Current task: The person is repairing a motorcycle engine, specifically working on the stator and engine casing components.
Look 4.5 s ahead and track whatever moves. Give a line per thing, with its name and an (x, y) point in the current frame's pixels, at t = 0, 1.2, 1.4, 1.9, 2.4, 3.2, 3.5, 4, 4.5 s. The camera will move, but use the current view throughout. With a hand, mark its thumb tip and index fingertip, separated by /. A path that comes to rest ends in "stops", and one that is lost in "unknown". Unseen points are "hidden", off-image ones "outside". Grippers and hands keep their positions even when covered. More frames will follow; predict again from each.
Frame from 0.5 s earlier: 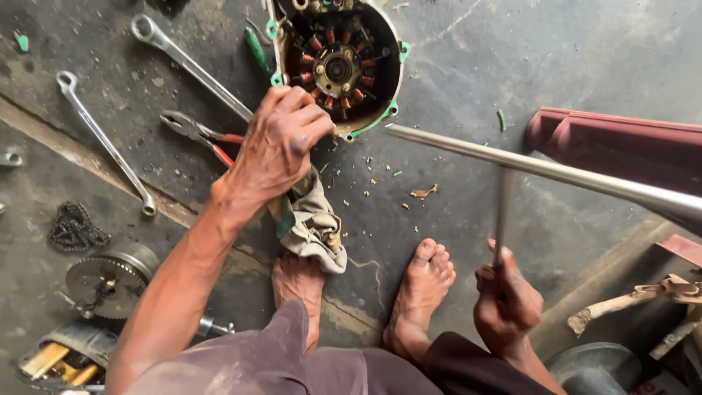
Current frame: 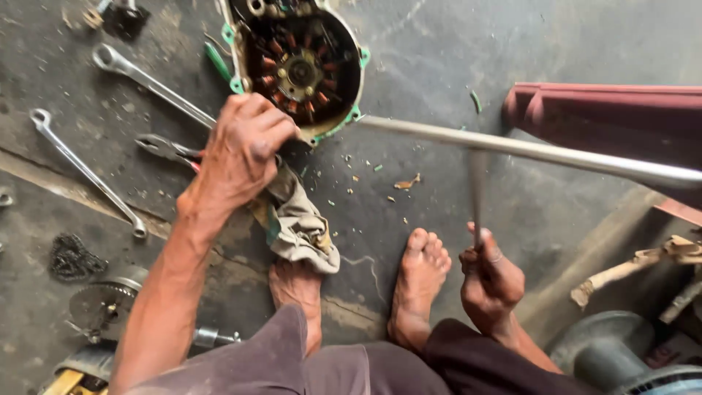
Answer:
steel T-handle socket wrench: (478, 160) (380, 165) (453, 163) (496, 141) (501, 135) (471, 133) (468, 130) (455, 133) (452, 130)
engine cover with copper stator coils: (296, 66) (293, 73) (287, 72) (304, 51) (315, 53) (308, 48) (302, 51) (295, 61) (309, 55)
left hand: (274, 147)/(290, 141) (272, 143)/(287, 139) (270, 144)/(284, 138) (353, 124)/(338, 116) (390, 154)/(392, 134) (369, 106)/(362, 97) (366, 102)/(356, 98) (355, 114)/(347, 108) (362, 133)/(337, 113)
right hand: (472, 257)/(472, 230) (434, 250)/(434, 228) (461, 256)/(464, 232) (471, 252)/(482, 225) (471, 248)/(483, 222) (461, 246)/(472, 221) (459, 246)/(471, 221) (456, 246)/(467, 219) (451, 245)/(460, 218)

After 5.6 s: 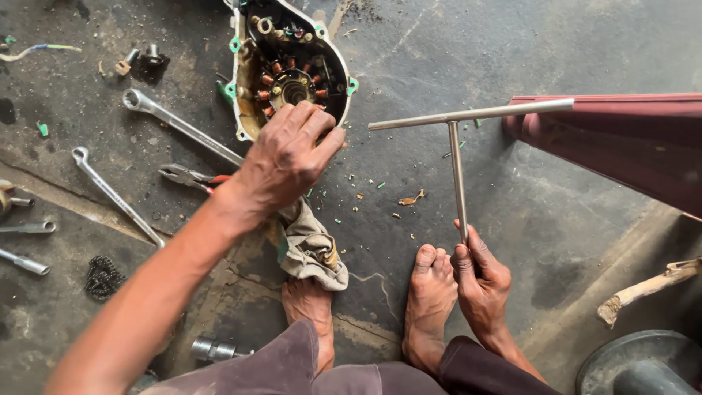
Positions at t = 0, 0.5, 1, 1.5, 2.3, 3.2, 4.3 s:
steel T-handle socket wrench: (453, 134) (455, 136) (447, 135) (428, 132) (392, 164) (445, 161) (417, 154)
engine cover with copper stator coils: (290, 75) (286, 70) (302, 74) (283, 93) (283, 99) (279, 98) (277, 104)
left hand: (337, 141)/(332, 133) (331, 139)/(320, 132) (323, 192)/(320, 193) (296, 153)/(289, 143) (302, 156)/(295, 146) stops
right hand: (457, 248)/(464, 222) (458, 250)/(464, 223) (456, 251)/(465, 224) (475, 250)/(481, 221) (464, 266)/(462, 241) (457, 259)/(459, 234) (453, 249)/(452, 222)

